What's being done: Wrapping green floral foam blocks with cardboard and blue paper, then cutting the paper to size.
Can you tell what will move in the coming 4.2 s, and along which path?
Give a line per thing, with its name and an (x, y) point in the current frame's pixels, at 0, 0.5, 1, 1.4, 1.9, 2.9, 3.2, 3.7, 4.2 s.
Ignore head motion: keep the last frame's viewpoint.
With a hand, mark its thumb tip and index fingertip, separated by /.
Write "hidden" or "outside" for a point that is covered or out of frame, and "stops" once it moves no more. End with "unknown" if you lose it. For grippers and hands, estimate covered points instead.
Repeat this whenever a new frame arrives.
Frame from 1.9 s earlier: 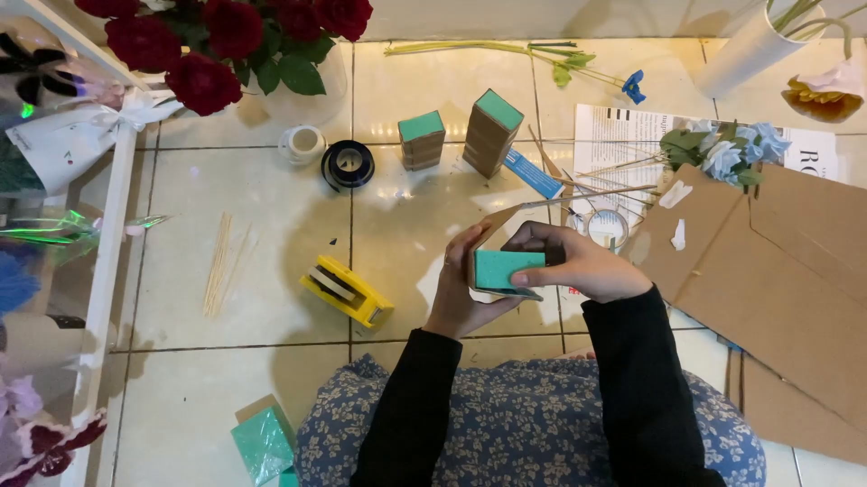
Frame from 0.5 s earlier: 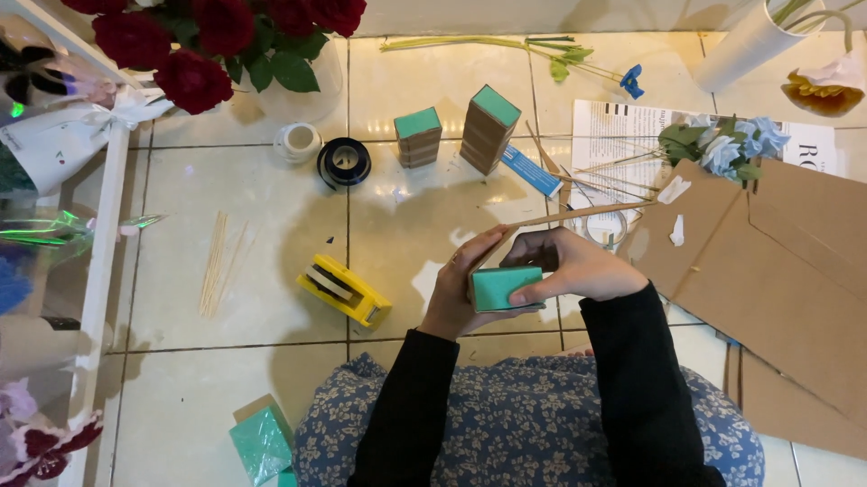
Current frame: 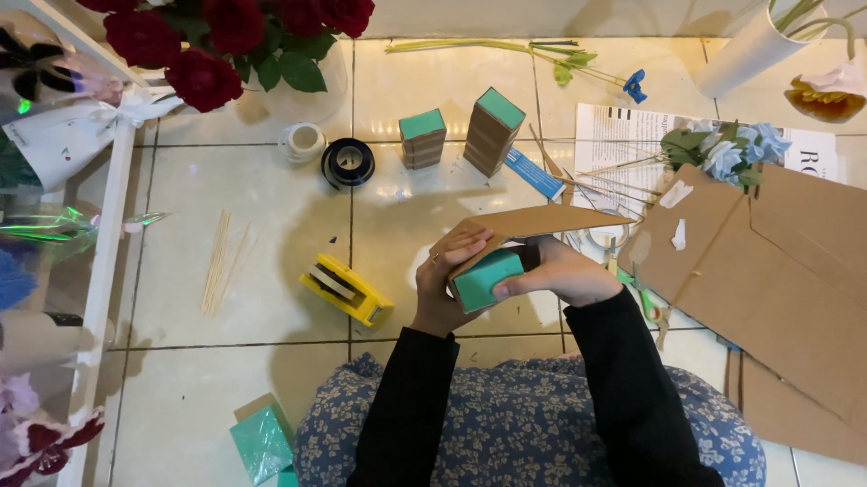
green floral foam block: (486, 280) (470, 272) (469, 276) (467, 277) (465, 278) (465, 277) (439, 252) (460, 255) (448, 250)
brown cardboard piece with blue printed side: (522, 223) (507, 216) (514, 222) (514, 226) (511, 228) (510, 228) (496, 226) (509, 243) (484, 253)
left hand: (513, 290)/(486, 244) (498, 279)/(464, 238) (506, 281)/(475, 240) (501, 279)/(474, 247) (500, 277)/(469, 247) (502, 275)/(468, 252) (477, 259)/(441, 236) (498, 267)/(463, 239) (474, 246)/(441, 228)
right hand: (488, 291)/(481, 258) (478, 258)/(476, 251) (475, 267)/(473, 252) (474, 264)/(471, 235) (472, 265)/(468, 231) (471, 262)/(467, 234) (504, 222)/(475, 235) (521, 264)/(514, 213) (449, 299)/(465, 228)

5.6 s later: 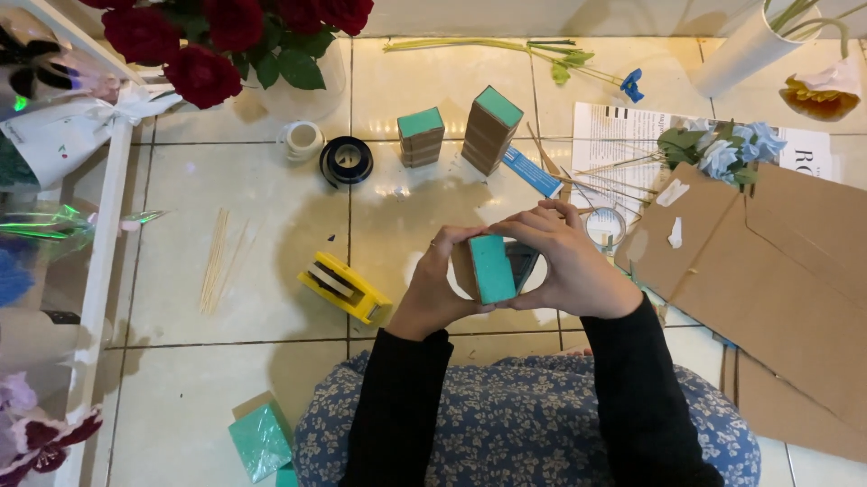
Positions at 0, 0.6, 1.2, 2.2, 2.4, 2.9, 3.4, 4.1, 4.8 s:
green floral foam block: (492, 268) (456, 250) (451, 249) (416, 249) (408, 247) (424, 234) hidden hidden hidden
brown cardboard piece with blue printed side: (520, 260) (469, 184) (461, 185) (468, 213) (472, 214) (470, 243) (489, 272) (490, 278) (481, 294)
left hand: (498, 307)/(477, 231) (480, 269)/(437, 220) (474, 263)/(442, 214) (471, 268)/(416, 219) (464, 266)/(412, 218) (462, 234)/(433, 230) (481, 249)/(451, 250) (461, 260)/(442, 262) (452, 263)/(426, 254)
right hand: (497, 308)/(491, 235) (483, 233)/(469, 225) (452, 276)/(455, 227) (450, 300)/(441, 236) (443, 306)/(433, 238) (437, 293)/(449, 239) (444, 297)/(465, 272) (445, 299)/(462, 274) (603, 252)/(606, 252)

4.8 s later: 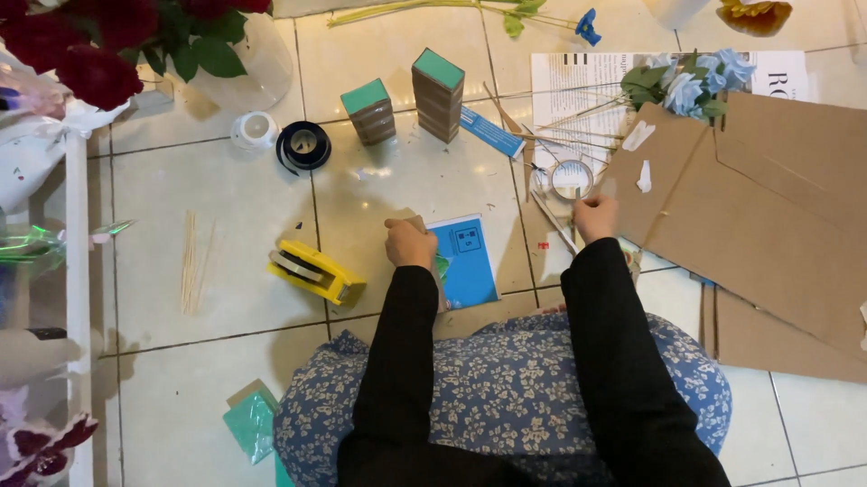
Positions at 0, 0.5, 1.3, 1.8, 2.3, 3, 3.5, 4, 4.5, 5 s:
green floral foam block: hidden hidden hidden hidden hidden hidden hidden hidden (421, 245) (438, 255)
brown cardboard piece with blue printed side: (457, 261) (454, 255) (448, 262) (444, 257) (445, 243) (443, 246) (442, 246) (440, 262) (436, 205) (463, 209)
left hand: (424, 233)/(397, 228) (424, 231)/(398, 226) (419, 239)/(398, 220) (415, 226)/(388, 211) (411, 223)/(381, 210) (412, 231)/(377, 211) (414, 228)/(384, 213) (415, 234)/(382, 212) (442, 240)/(399, 244) (465, 249)/(419, 243)
right hand: (577, 204)/(581, 203) (454, 282)/(458, 273) (424, 292)/(425, 268) (460, 262)/(484, 237) (434, 313)/(424, 260) (431, 315)/(419, 262) (444, 275)/(442, 255) (506, 224)/(504, 215) (465, 250)/(456, 229) (492, 238)/(460, 226)

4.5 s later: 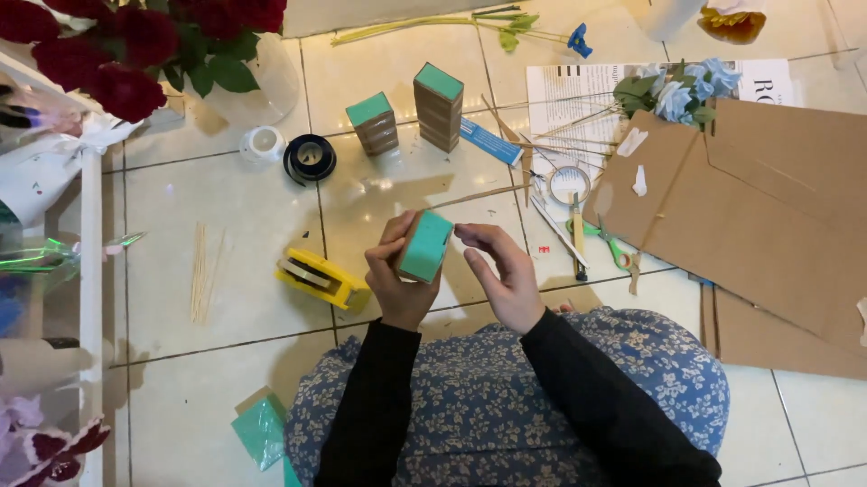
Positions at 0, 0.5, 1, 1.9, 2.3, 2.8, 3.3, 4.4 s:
green floral foam block: (427, 246) (443, 255) (439, 243) (386, 211) (375, 210) (371, 222) (395, 210) hidden
brown cardboard piece with blue printed side: (440, 207) (466, 211) (482, 215) (433, 249) (426, 239) (421, 237) (446, 250) (461, 252)
yellow utility knife: (578, 234) (578, 234) (578, 234) (578, 234) (578, 234) (578, 234) (578, 234) (573, 202)
left hand: (447, 241)/(406, 245) (469, 249)/(425, 244) (467, 245)/(427, 232) (424, 227)/(387, 222) (420, 222)/(377, 215) (420, 233)/(373, 216) (422, 228)/(384, 217) (425, 235)/(393, 214)
right hand: (469, 250)/(460, 230) (494, 237)/(464, 227) (485, 226)/(457, 220) (463, 249)/(460, 243) (463, 248)/(448, 229) (454, 268)/(442, 242) (463, 221)/(459, 208) (563, 220)/(583, 212)

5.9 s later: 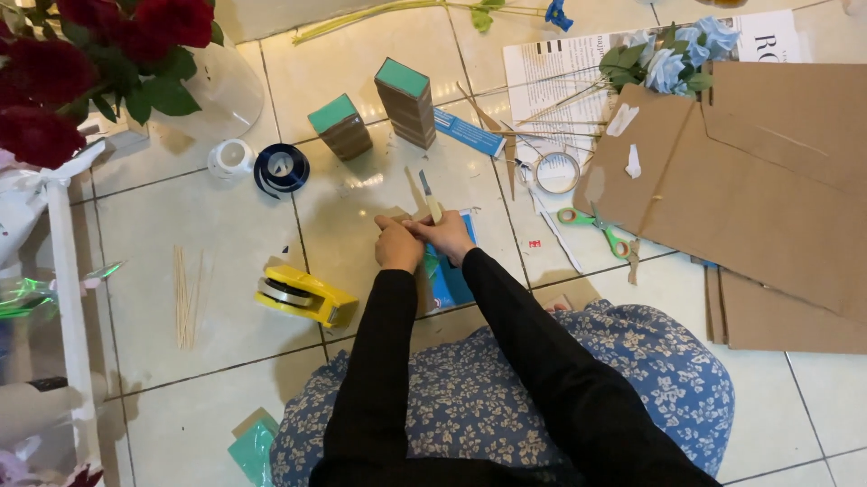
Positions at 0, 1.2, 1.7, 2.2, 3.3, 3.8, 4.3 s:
brown cardboard piece with blue printed side: (442, 271) (447, 249) (445, 247) (446, 246) (444, 253) stops
yellow utility knife: (432, 203) (431, 241) (425, 243) (425, 243) (435, 278) (441, 293) (443, 305)
right hand: (404, 224)/(410, 225) (445, 273)/(438, 247) (433, 273)/(431, 244) (422, 272)/(431, 245) (444, 312)/(442, 280) (449, 326)/(450, 296) (454, 339)/(452, 312)

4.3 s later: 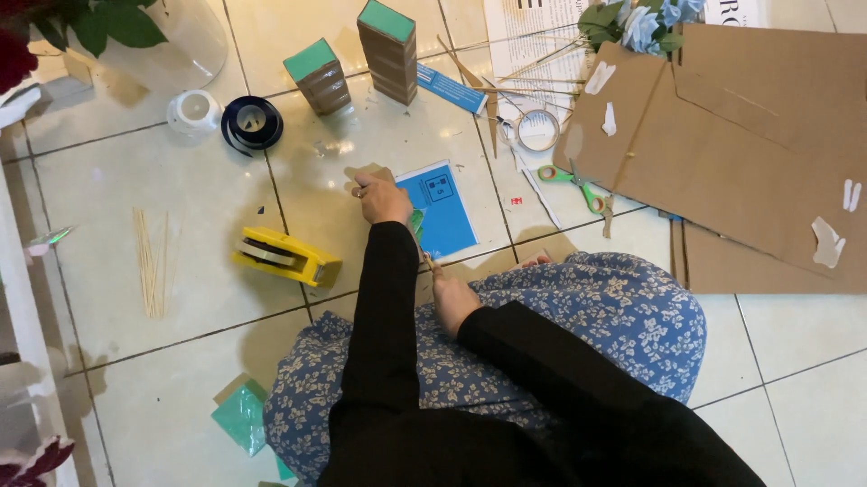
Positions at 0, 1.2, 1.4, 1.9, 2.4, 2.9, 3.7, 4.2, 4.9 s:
brown cardboard piece with blue printed side: (428, 216) (421, 216) (412, 214) (410, 212) (411, 196) (409, 192) (394, 199) (390, 203) (377, 203)
yellow utility knife: (429, 262) (494, 231) (526, 182) hidden hidden hidden (511, 189) stops
left hand: (400, 190)/(372, 184) (396, 191)/(363, 183) (374, 197)/(340, 194) (358, 208)/(331, 193) (368, 220)/(359, 194) (371, 198)/(372, 182) (383, 210)/(374, 184) (407, 226)/(386, 191) (388, 226)/(375, 208)
right hand: (440, 296)/(437, 270) (496, 273)/(502, 245) (527, 218)/(543, 195) (469, 193)/(470, 162) (457, 190)/(466, 158) (443, 187)/(474, 151) (442, 193)/(444, 182) (435, 206)/(427, 205) (421, 209)/(428, 227)

